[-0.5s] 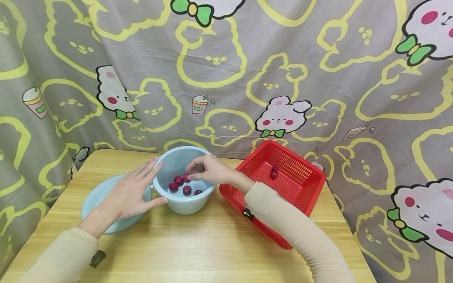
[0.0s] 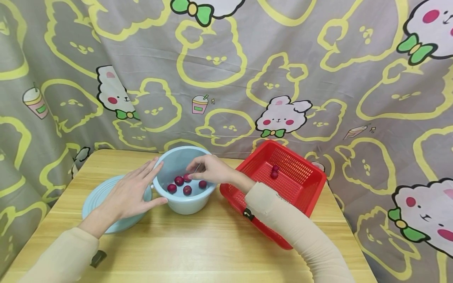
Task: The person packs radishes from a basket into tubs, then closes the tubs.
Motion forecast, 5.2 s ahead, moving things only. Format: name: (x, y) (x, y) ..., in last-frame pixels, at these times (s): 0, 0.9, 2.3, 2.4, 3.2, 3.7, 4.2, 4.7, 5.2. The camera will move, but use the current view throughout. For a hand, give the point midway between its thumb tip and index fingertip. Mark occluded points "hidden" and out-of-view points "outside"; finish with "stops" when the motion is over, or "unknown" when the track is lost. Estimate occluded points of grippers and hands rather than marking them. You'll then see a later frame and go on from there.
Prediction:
right hand: (187, 176) (195, 173) (249, 157) (252, 156) (268, 158) (271, 161) (274, 164) (274, 165) (274, 171)

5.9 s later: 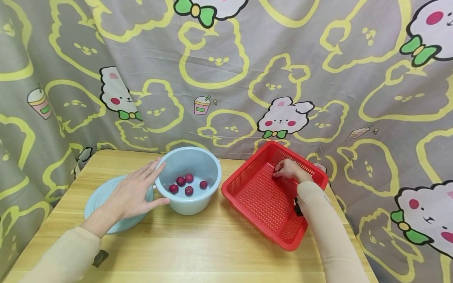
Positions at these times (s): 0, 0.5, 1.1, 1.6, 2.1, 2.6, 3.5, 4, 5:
small red radish: (275, 176) (275, 176) (273, 176) (271, 168) (271, 164) (269, 159) (255, 155) (242, 156) (209, 166)
right hand: (276, 175) (276, 176) (274, 176) (272, 169) (271, 163) (270, 157) (256, 154) (243, 156) (210, 167)

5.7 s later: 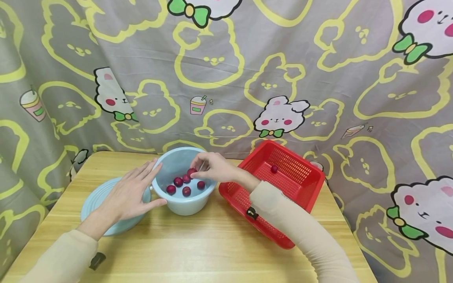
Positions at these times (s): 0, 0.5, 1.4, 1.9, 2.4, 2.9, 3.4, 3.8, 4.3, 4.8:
small red radish: (192, 173) (181, 195) stops
right hand: (191, 174) (194, 171) (239, 150) (259, 147) (270, 156) (275, 162) (275, 166) (275, 167) (277, 170) (276, 171)

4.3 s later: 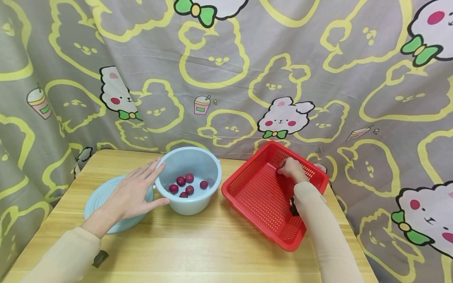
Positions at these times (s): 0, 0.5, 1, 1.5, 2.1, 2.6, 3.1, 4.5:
small red radish: (278, 171) (278, 171) (275, 167) (269, 162) (249, 158) (221, 163) (206, 170) (200, 191)
right hand: (280, 172) (279, 172) (276, 168) (269, 162) (249, 158) (220, 165) (205, 171) (176, 189)

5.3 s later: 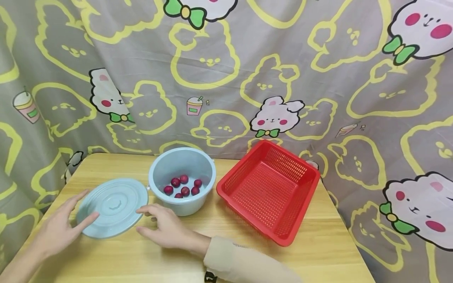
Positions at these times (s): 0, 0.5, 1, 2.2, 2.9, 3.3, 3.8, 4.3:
light blue round tub lid: (113, 207) (113, 207) (113, 206) (112, 205) (105, 206) (95, 205) (77, 201) (85, 187)
left hand: (90, 201) (84, 202) (86, 204) (86, 203) (77, 203) (67, 203) (43, 196) (52, 186)
right hand: (134, 221) (133, 212) (131, 212) (129, 208) (129, 206) (125, 208) (106, 212) (117, 198)

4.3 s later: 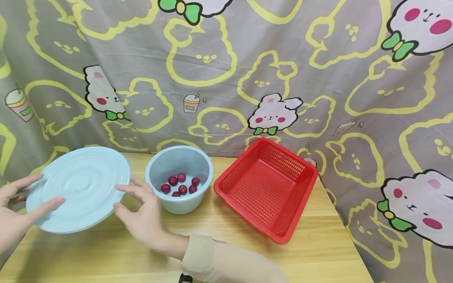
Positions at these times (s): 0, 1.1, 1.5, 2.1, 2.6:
light blue round tub lid: (79, 187) (155, 173) (175, 171) (180, 170) (179, 172)
left hand: (46, 185) (129, 179) (152, 177) (159, 173) (158, 176)
right hand: (112, 198) (185, 180) (202, 179) stops

